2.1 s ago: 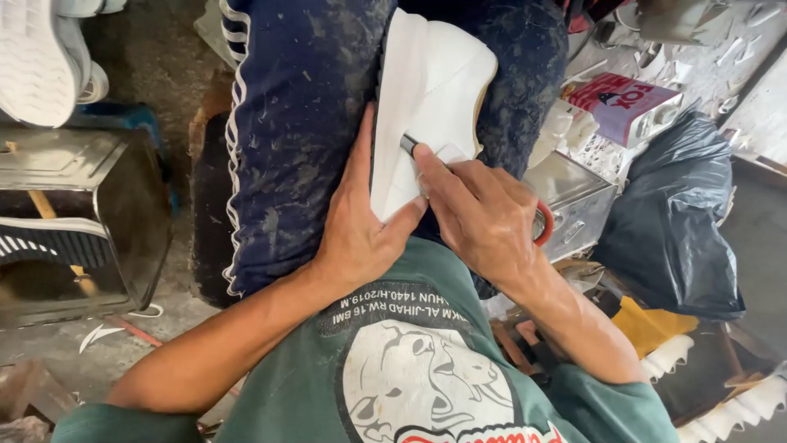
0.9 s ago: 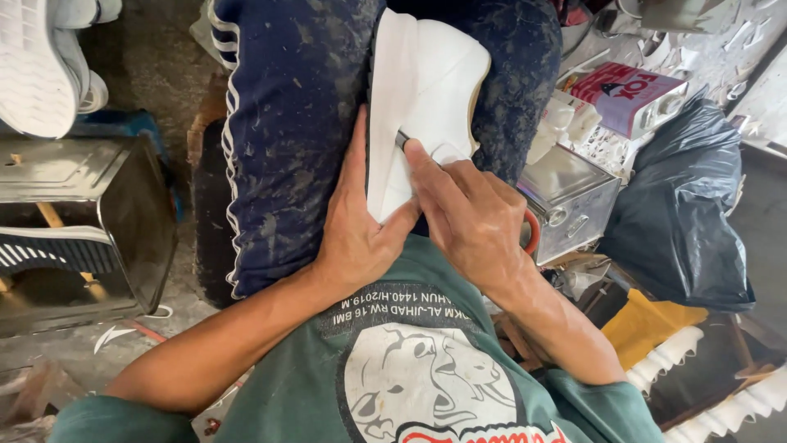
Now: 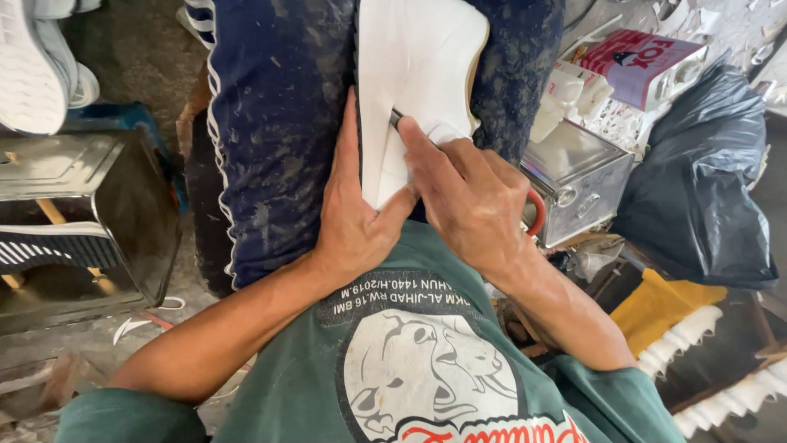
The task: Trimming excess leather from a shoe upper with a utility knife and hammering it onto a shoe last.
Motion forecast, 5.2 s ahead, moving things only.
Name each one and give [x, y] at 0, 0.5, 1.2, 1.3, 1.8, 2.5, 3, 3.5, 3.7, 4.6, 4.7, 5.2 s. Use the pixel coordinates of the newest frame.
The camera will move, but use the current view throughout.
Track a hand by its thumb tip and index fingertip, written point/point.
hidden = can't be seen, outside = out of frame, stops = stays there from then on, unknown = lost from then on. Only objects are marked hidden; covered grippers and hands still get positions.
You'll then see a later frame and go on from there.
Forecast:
white velcro-strap sneaker: [412, 86] [414, 92] [416, 79] [417, 80] [414, 76] [418, 100] [410, 114] [400, 106] [396, 107] [368, 110] [366, 102] [385, 138]
red-handled scissors: [473, 172] [498, 199] [491, 177] [494, 172] [515, 171] [608, 166] [681, 29] outside outside hidden hidden hidden
left hand: [410, 184]/[349, 97] [415, 179]/[356, 100] [414, 176]/[356, 99] [418, 176]/[359, 98] [413, 174]/[357, 97] [411, 182]/[351, 96] [411, 267]/[322, 187] [386, 174]/[319, 72] [401, 178]/[331, 76] [377, 196]/[321, 107] [375, 188]/[320, 101] [360, 198]/[299, 104]
right hand: [419, 148]/[409, 125] [445, 164]/[437, 140] [435, 148]/[426, 120] [440, 151]/[429, 124] [462, 140]/[428, 120] [549, 123]/[565, 81] unknown

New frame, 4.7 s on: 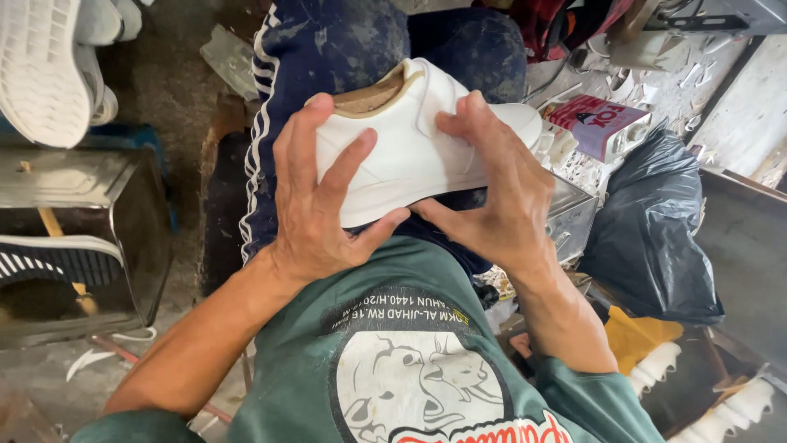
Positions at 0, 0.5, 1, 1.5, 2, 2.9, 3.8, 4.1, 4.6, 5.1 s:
white velcro-strap sneaker: [412, 145] [429, 173] [464, 151] [485, 132] [521, 155] [488, 229] [511, 230] [515, 244] [540, 233] [502, 228]
left hand: [404, 214]/[370, 142] [395, 221]/[359, 143] [385, 206]/[360, 115] [479, 182]/[495, 136] [508, 212]/[496, 159] [432, 288]/[428, 265] [442, 286]/[462, 267] [472, 301]/[457, 260] [470, 319]/[445, 265] [447, 329]/[431, 270]
right hand: [408, 200]/[466, 119] [529, 179]/[627, 109] [508, 196]/[548, 133] [488, 186]/[514, 139] [488, 207]/[520, 155] [446, 286]/[482, 230] [459, 317]/[497, 278] [465, 324]/[498, 277] [469, 345]/[500, 225] [452, 297]/[484, 226]

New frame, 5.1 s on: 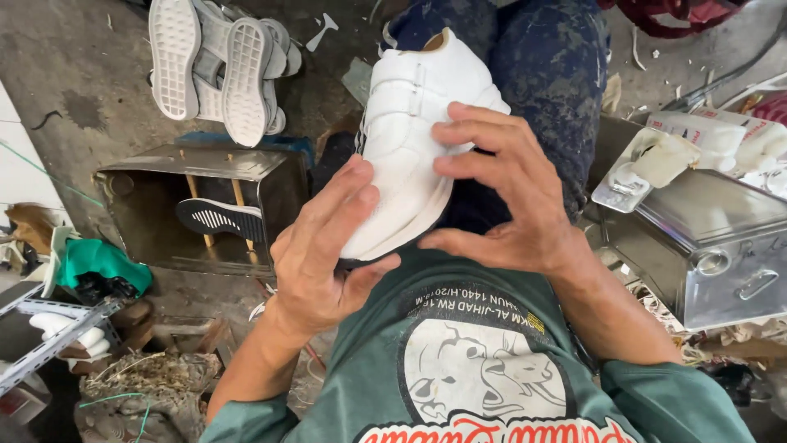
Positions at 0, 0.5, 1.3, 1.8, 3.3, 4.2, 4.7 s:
white velcro-strap sneaker: [412, 145] [419, 138] [428, 143] [416, 149] [428, 145] stops
left hand: [390, 261]/[370, 196] [399, 262]/[380, 194] [392, 269]/[381, 217] [381, 251]/[356, 211] [412, 276]/[376, 218] [416, 273]/[376, 208] [417, 275]/[379, 217]
right hand: [415, 240]/[440, 164] [411, 244]/[434, 210] [400, 259]/[419, 200] [411, 231]/[415, 162] [420, 249]/[430, 219] [415, 253]/[433, 212] [409, 261]/[430, 224]

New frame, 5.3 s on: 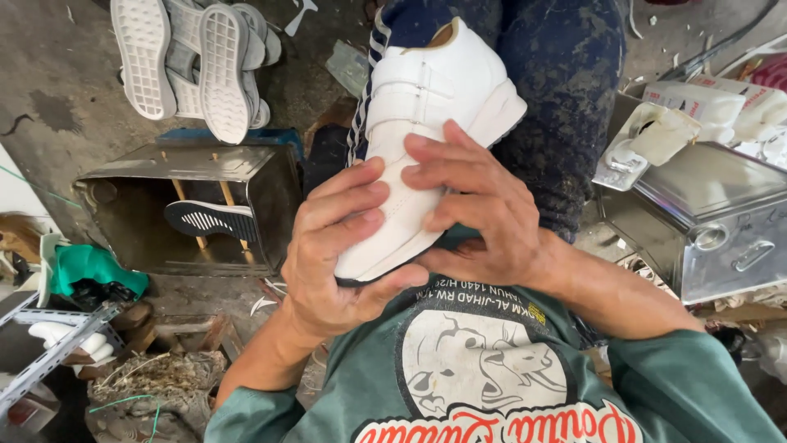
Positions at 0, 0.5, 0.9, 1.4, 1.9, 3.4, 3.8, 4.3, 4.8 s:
white velcro-strap sneaker: [418, 148] [426, 151] [424, 150] [427, 142] [388, 158] [477, 144] [473, 144] [464, 140] [460, 137]
red-handled scissors: hidden hidden hidden hidden hidden outside [554, 187] [557, 180] [545, 183]
left hand: [419, 283]/[372, 222] [437, 288]/[391, 232] [426, 284]/[385, 228] [395, 287]/[363, 233] [324, 270]/[296, 208] [499, 162]/[438, 41] [502, 156]/[445, 46] [495, 155]/[434, 42] [491, 152]/[430, 41]
right hand: [415, 263]/[436, 216] [425, 285]/[443, 233] [412, 257]/[444, 241] [383, 259]/[364, 143] [440, 180]/[451, 50] outside [531, 175]/[523, 138] [504, 157]/[488, 133] [497, 150]/[479, 126]

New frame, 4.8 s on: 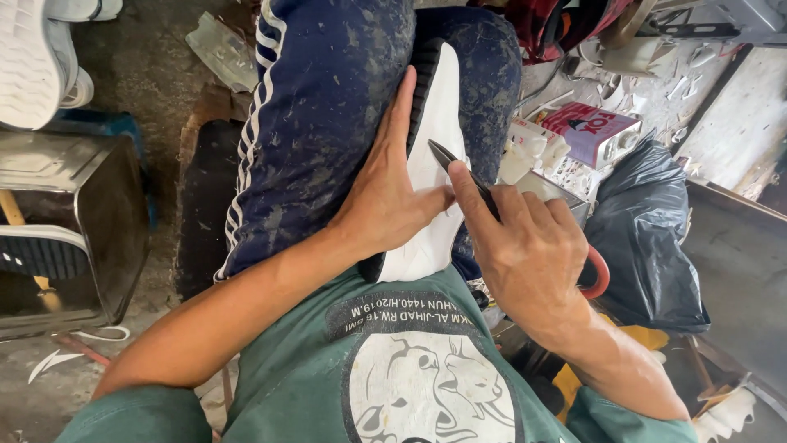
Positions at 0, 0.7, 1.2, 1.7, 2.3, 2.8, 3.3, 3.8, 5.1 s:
white velcro-strap sneaker: [430, 170] [448, 154] [437, 166] [444, 173] [443, 176] [442, 177] [445, 179] [440, 177] [434, 168]
red-handled scissors: [519, 221] [396, 238] [520, 212] [504, 200] [538, 191] [563, 193] [529, 230] [529, 242] [513, 224]
left hand: [457, 186]/[408, 69] [456, 182]/[420, 77] [460, 186]/[417, 72] [465, 195]/[430, 79] [461, 200]/[428, 82] [457, 198]/[424, 82] [463, 212]/[422, 91] [456, 213]/[413, 95] [445, 215]/[407, 103]
right hand: [469, 187]/[458, 164] [387, 231]/[389, 227] [496, 192]/[501, 158] [475, 187]/[477, 157] [488, 181]/[479, 156] [506, 175]/[483, 162] [479, 214]/[480, 187] [467, 213]/[464, 188] [469, 207]/[453, 190]

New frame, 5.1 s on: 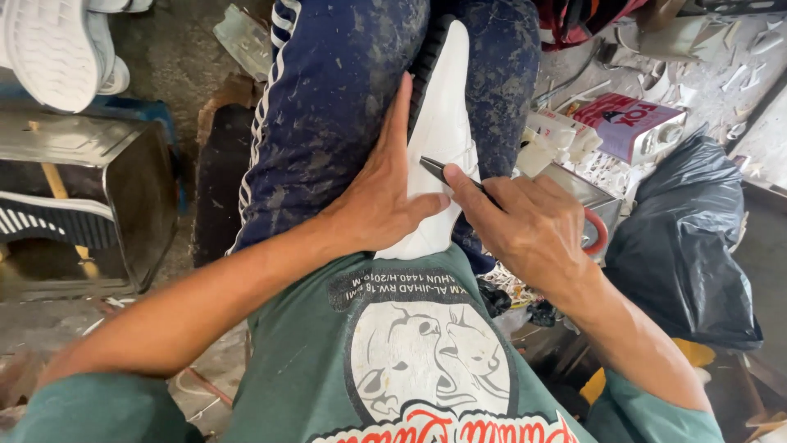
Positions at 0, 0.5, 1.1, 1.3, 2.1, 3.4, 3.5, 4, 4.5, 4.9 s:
white velcro-strap sneaker: [437, 148] [431, 164] [430, 159] [429, 156] [429, 151] [450, 90] [459, 95] [450, 157] [448, 154] [449, 148]
red-handled scissors: [516, 207] [532, 258] [503, 285] [498, 285] [503, 275] hidden hidden hidden hidden hidden
left hand: [448, 197]/[408, 80] [435, 275]/[384, 154] [425, 261]/[382, 157] [425, 259]/[379, 155] [421, 257]/[376, 154] [405, 162]/[359, 90] [409, 170]/[363, 100] [423, 240]/[380, 165] [414, 233]/[376, 165] [417, 226]/[378, 157]
right hand: [472, 189]/[453, 170] [508, 236]/[516, 205] [461, 267]/[463, 236] [458, 268]/[457, 236] [453, 257]/[435, 230] unknown

